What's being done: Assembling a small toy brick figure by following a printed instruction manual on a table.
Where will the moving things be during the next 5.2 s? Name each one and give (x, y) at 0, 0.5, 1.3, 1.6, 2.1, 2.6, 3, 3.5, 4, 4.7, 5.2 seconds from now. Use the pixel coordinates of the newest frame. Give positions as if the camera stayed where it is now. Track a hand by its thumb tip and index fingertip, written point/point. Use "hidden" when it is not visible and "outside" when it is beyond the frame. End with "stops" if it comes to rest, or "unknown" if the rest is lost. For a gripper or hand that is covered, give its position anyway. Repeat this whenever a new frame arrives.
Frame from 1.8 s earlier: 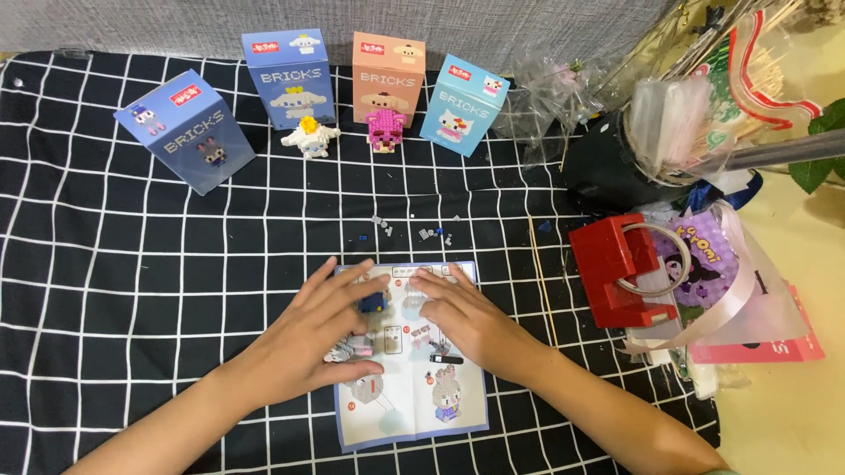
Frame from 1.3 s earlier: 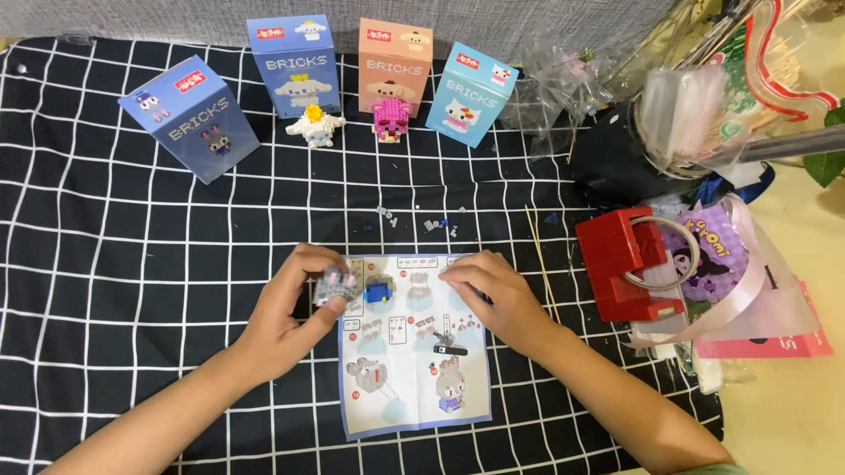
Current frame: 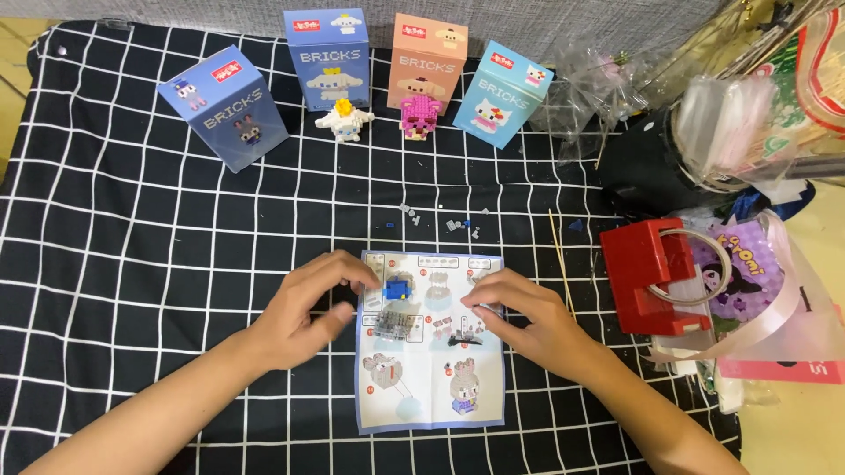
left hand: (356, 303)/(379, 287) (391, 342)/(396, 319) (389, 337)/(396, 299) (397, 340)/(406, 316) (391, 341)/(403, 333) (386, 341)/(393, 346) (402, 358)/(399, 324) (396, 352)/(390, 312) (397, 356)/(404, 316) (400, 359)/(408, 319) (401, 363)/(411, 320)
right hand: (477, 313)/(461, 302) (472, 320)/(460, 305) (466, 322)/(455, 307) (466, 323)/(456, 305) (465, 324)/(456, 310) (459, 328)/(444, 324) (456, 327)/(443, 323) (454, 326)/(439, 320) (445, 334)/(432, 327) (416, 319)/(400, 320) (420, 325)/(403, 327)

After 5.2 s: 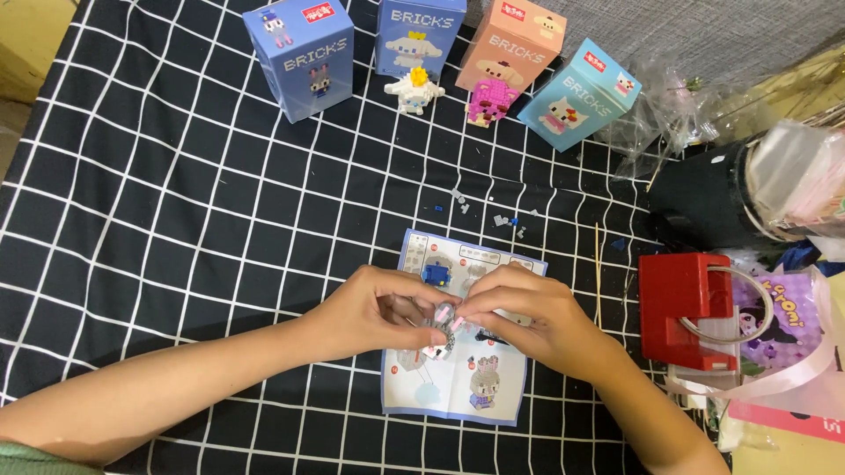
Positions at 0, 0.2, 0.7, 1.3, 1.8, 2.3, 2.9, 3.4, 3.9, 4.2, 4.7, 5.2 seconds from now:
grey brick bunny head with pink ears: (442, 325) (442, 318) (425, 295) (428, 307) (430, 308) (432, 311) (441, 315) (437, 313) (438, 311) (440, 312) hidden hidden
black brick separator tool: (490, 336) (490, 336) (490, 336) (490, 336) (492, 336) (512, 343) (505, 339) (498, 341) (502, 343) (505, 350) hidden hidden
small grey brick piece: hidden hidden hidden hidden hidden hidden hidden hidden hidden hidden (501, 347) (505, 372)
left hand: (448, 351)/(460, 309) (445, 342)/(456, 303) (436, 312)/(436, 290) (432, 322)/(432, 296) (430, 324)/(430, 299) (431, 335)/(433, 302) (432, 335)/(442, 321) (434, 339)/(440, 311) (434, 338)/(442, 310) (445, 336)/(450, 311) (465, 346)/(474, 329) (497, 369)/(502, 343)
right hand: (471, 317)/(455, 315) (478, 317)/(461, 306) (494, 320)/(483, 314) (488, 314)/(486, 310) (496, 344)/(495, 338) (514, 352)/(512, 344) (508, 329)/(508, 332) (500, 332)/(507, 345) (500, 337)/(505, 351) (499, 339)/(499, 339) (499, 368)/(503, 350) (499, 389)/(513, 371)

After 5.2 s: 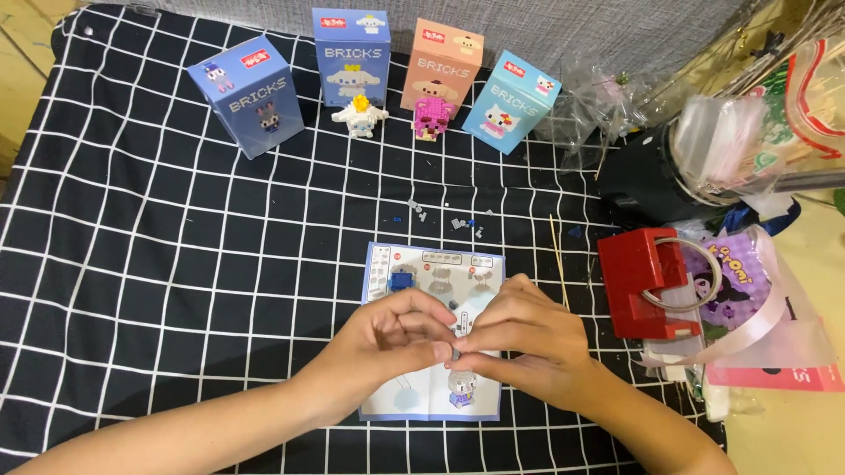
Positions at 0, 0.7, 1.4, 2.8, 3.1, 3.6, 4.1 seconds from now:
small grey brick piece: (454, 352) (437, 263) (430, 254) (431, 258) (432, 259) (434, 261) (442, 274)
left hand: (448, 351)/(453, 328) (426, 262)/(444, 253) (418, 252)/(438, 245) (416, 254)/(438, 245) (417, 254)/(438, 246) (420, 258)/(439, 250) (429, 273)/(446, 264)
right hand: (450, 369)/(456, 347) (457, 331)/(458, 331) (468, 332)/(468, 339) (490, 304)/(477, 299) (499, 304)/(486, 295) (504, 303)/(488, 296) (501, 309)/(493, 299)

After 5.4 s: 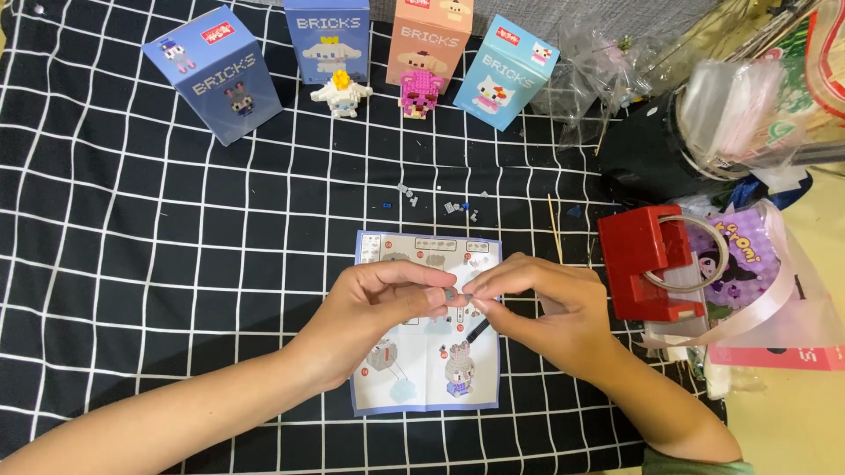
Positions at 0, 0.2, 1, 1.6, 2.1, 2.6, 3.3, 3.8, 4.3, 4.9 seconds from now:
small grey brick piece: (452, 296) (450, 297) (450, 304) (448, 304) (452, 297) (421, 286) hidden hidden (450, 307) (447, 295)
left hand: (441, 301)/(451, 284) (441, 301)/(452, 284) (440, 307)/(447, 294) (441, 310)/(447, 295) (440, 300)/(446, 290) (418, 314)/(424, 288) (405, 302)/(410, 291) (437, 310)/(451, 300) (447, 324)/(456, 303) (439, 304)/(446, 288)
right hand: (474, 310)/(477, 297) (465, 314)/(473, 302) (464, 314)/(473, 305) (461, 315)/(466, 308) (458, 319)/(470, 286) (466, 307)/(462, 305) (455, 298)/(449, 296) (453, 297)/(441, 295) (455, 308)/(438, 297) (468, 302)/(452, 286)

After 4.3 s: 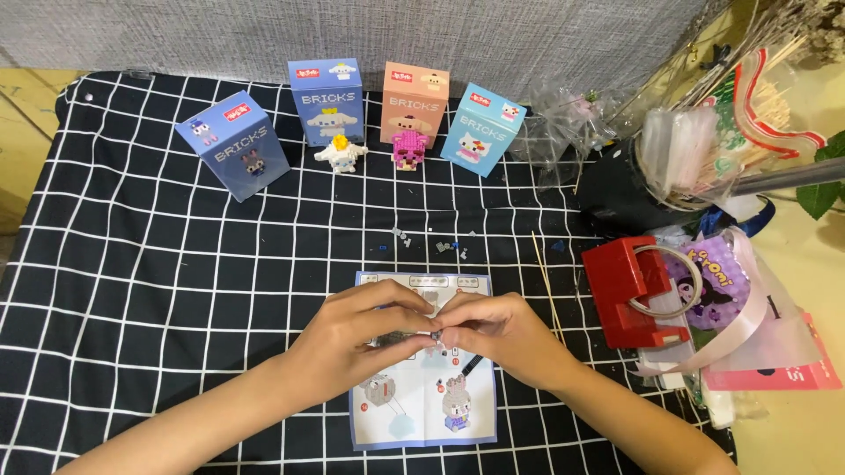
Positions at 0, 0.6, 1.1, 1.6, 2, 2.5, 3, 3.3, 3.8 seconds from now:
left hand: (432, 349)/(438, 329) (424, 332)/(430, 316) (424, 339)/(430, 312) (429, 342)/(428, 325) (436, 359)/(443, 336) (439, 365)/(442, 336) (434, 352)/(437, 324) (431, 347)/(432, 317) (430, 345)/(433, 317)
right hand: (443, 337)/(427, 328) (453, 330)/(438, 317) (446, 363)/(437, 356) (450, 353)/(442, 349) (459, 349)/(459, 342) (452, 351)/(450, 334) (455, 336)/(451, 326) (450, 337)/(447, 325) (452, 329)/(447, 313)

